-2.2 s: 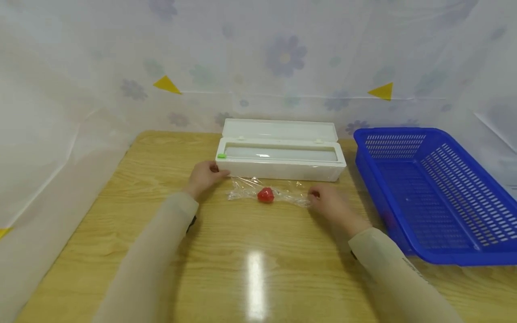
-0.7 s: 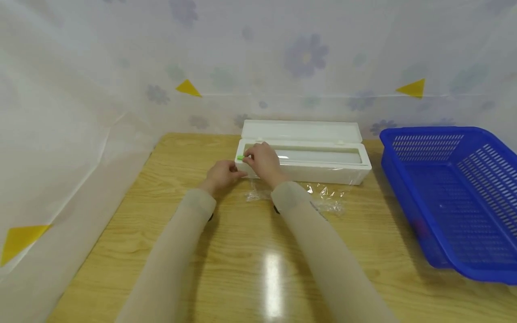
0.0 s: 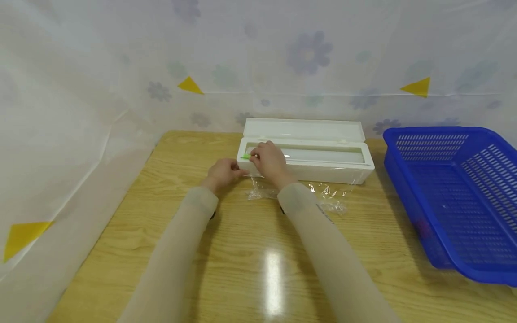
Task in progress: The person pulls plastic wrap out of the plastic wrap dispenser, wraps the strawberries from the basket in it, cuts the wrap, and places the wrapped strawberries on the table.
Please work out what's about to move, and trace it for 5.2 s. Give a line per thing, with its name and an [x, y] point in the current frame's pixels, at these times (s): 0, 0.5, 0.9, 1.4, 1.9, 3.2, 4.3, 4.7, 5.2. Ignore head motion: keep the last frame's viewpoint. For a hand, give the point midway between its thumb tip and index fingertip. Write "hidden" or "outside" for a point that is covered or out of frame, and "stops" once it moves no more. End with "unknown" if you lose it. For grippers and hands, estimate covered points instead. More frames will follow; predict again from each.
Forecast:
green cutter slider: [246, 156] [253, 157] [265, 158] [280, 158] [299, 160] [340, 162] [366, 163] stops
right hand: [252, 157] [258, 158] [270, 159] [286, 160] [304, 161] [347, 161] [374, 162] stops

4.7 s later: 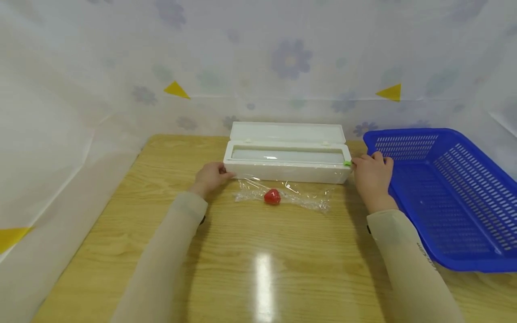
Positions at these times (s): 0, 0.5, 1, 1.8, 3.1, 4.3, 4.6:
red strawberry: [272, 196] [272, 196] [272, 196] [272, 196] [269, 207] [270, 204] [269, 201]
clear plastic wrap sheet: [283, 192] [283, 192] [278, 191] [277, 192] [280, 201] [273, 201] [273, 198]
left hand: [233, 176] [234, 176] [229, 178] [237, 181] [249, 209] [261, 208] [262, 207]
right hand: [357, 163] [353, 164] [331, 177] [330, 182] [327, 206] [286, 198] [274, 203]

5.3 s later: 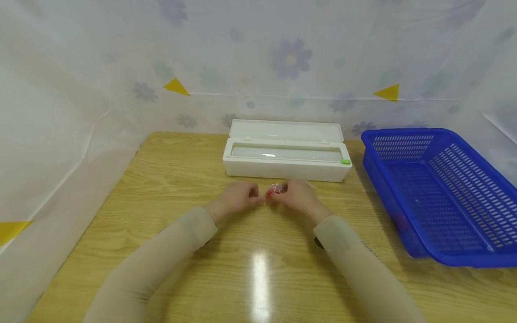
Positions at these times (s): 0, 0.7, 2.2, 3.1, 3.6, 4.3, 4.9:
red strawberry: [274, 192] [270, 188] [277, 181] [277, 179] [277, 182] [279, 185] [247, 180]
clear plastic wrap sheet: [275, 189] [274, 186] [279, 185] [279, 177] [277, 181] [279, 184] [249, 179]
left hand: [262, 200] [275, 184] [276, 176] [276, 176] [276, 177] [278, 181] [247, 175]
right hand: [276, 196] [276, 190] [281, 179] [287, 173] [283, 176] stops

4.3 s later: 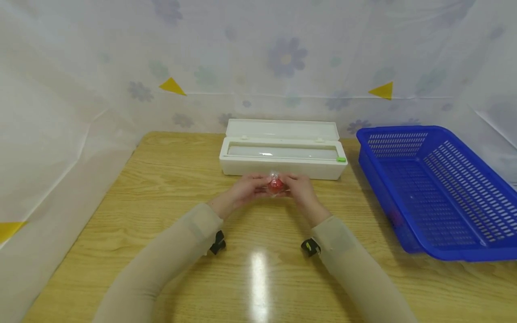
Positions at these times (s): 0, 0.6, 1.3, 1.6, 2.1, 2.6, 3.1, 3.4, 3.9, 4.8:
red strawberry: [275, 184] [244, 179] [196, 171] [195, 170] [196, 171] [194, 171] stops
clear plastic wrap sheet: [275, 182] [245, 178] [198, 172] [197, 170] [198, 171] [195, 172] stops
left hand: [275, 179] [244, 174] [199, 167] [197, 164] [194, 162] [204, 160] [234, 159] [238, 160] [238, 149] [238, 149]
right hand: [282, 177] [282, 176] [310, 202] [320, 206] [325, 211] [331, 206] [334, 196] [333, 192] [335, 163] [337, 161]

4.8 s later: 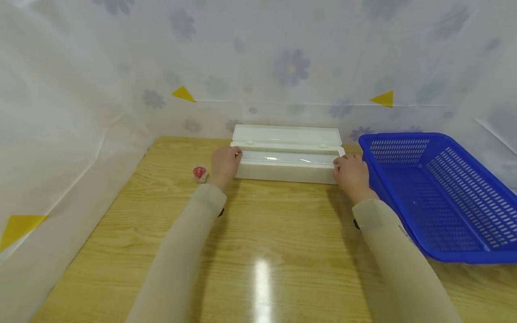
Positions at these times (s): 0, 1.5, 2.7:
clear plastic wrap sheet: [287, 159] [286, 157] [286, 147]
left hand: [244, 153] [242, 150] [233, 138]
right hand: [339, 165] [338, 155] [343, 141]

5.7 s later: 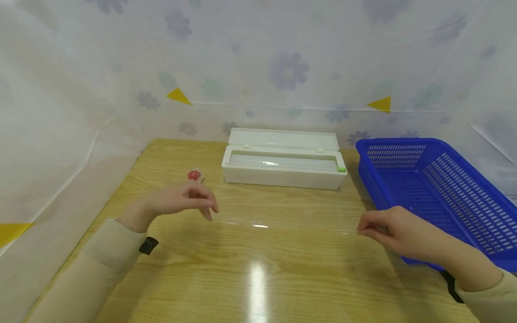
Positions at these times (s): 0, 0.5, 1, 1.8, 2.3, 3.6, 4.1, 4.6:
clear plastic wrap sheet: [285, 202] [282, 211] [281, 213] stops
left hand: [216, 209] [228, 240] [233, 243] [231, 247] stops
right hand: [363, 235] [348, 263] [342, 262] [342, 270] [342, 280] unknown

